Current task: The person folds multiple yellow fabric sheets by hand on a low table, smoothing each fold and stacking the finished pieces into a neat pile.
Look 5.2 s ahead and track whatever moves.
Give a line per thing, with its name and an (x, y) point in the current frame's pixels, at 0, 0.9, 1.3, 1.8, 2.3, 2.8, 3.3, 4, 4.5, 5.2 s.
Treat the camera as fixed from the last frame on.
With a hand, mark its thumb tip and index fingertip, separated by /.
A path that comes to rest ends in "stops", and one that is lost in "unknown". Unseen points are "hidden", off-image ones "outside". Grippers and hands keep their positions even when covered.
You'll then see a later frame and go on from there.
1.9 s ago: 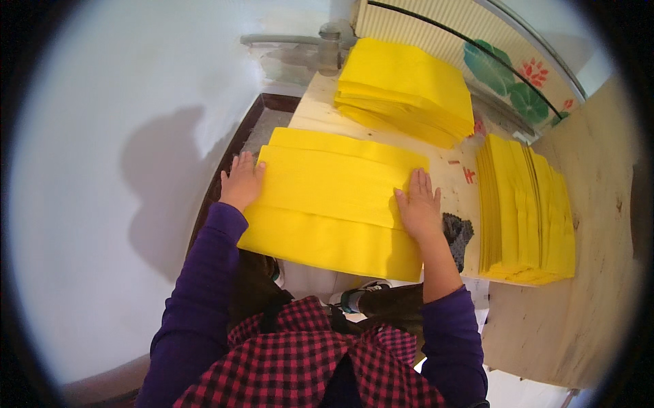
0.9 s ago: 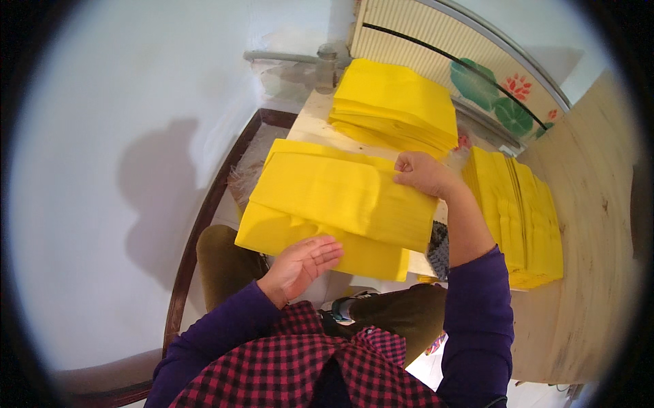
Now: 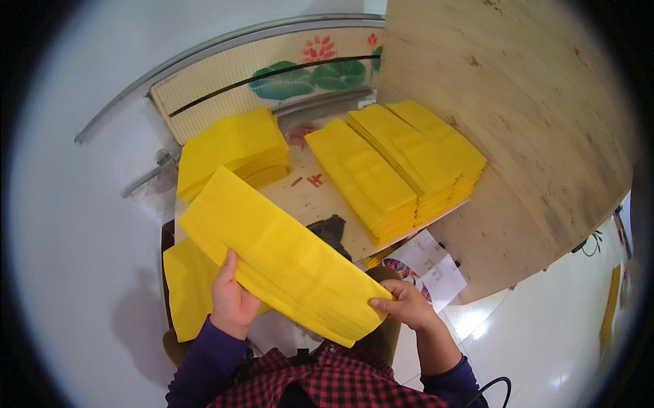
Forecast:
folded yellow fabric piece: (284, 257) (419, 136) (410, 155) (415, 154) (412, 151) (406, 153) (402, 146) stops
left hand: (230, 250)/(246, 235) (376, 91)/(379, 91) (372, 115)/(374, 117) (359, 110)/(343, 112) (348, 98)/(341, 106) (357, 103)/(349, 106) (351, 101)/(341, 92) (335, 185)/(328, 181) (358, 187)/(344, 173) (347, 176)/(337, 166)
right hand: (369, 299)/(368, 298) (461, 159)/(463, 152) (449, 171)/(450, 167) (468, 174)/(468, 168) (448, 181)/(464, 163) (442, 178)/(459, 162) (445, 188)/(458, 168) (370, 275)/(378, 251) stops

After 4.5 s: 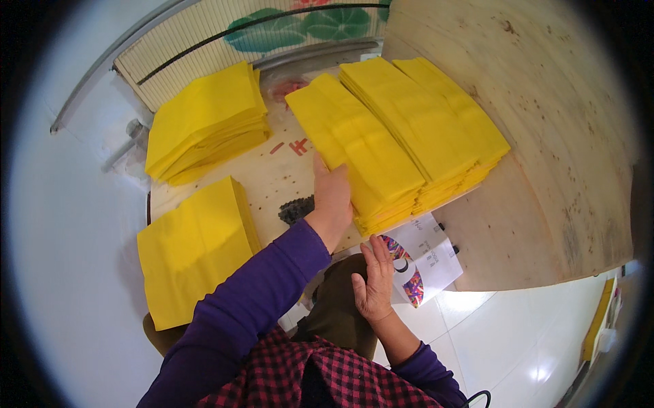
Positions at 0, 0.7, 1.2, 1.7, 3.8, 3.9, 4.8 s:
bunch of flat yellow fabric sheets: (196, 250) (196, 250) (196, 250) (196, 250) (180, 267) stops
left hand: (346, 163)/(331, 143) (334, 147)/(324, 133) (314, 124)/(312, 120) (161, 244)/(165, 222) (157, 290)/(156, 287) (157, 288)/(155, 285) (147, 268)/(146, 262)
right hand: (351, 272)/(365, 246) (348, 273)/(361, 245) (351, 270)/(362, 245) (311, 233)/(310, 208) (239, 252)/(234, 245) (240, 251)/(235, 244) (240, 222)/(239, 212)

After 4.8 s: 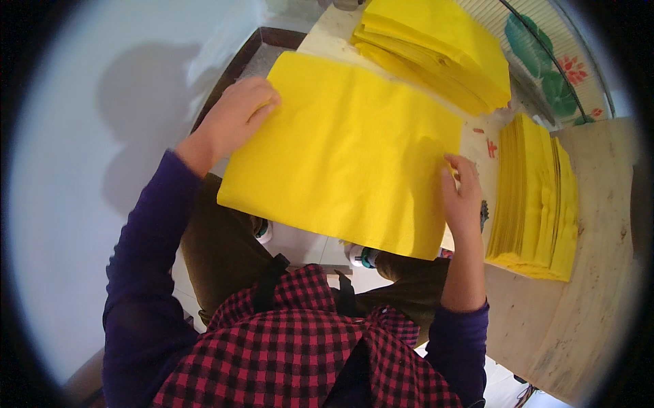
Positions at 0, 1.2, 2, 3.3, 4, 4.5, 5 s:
bunch of flat yellow fabric sheets: (347, 151) (351, 149) (349, 146) (346, 142) (343, 144) (360, 147) (391, 157)
left hand: (271, 109)/(275, 101) (254, 153)/(262, 143) (251, 144)/(257, 133) (247, 175)/(253, 158) (241, 179)/(247, 173) (238, 180)/(243, 168) (364, 211)/(385, 201)
right hand: (444, 172)/(446, 161) (432, 209)/(436, 193) (439, 201)/(443, 186) (417, 217)/(420, 207) (416, 218)/(419, 212) (438, 227)/(442, 217) (439, 245)/(438, 234)

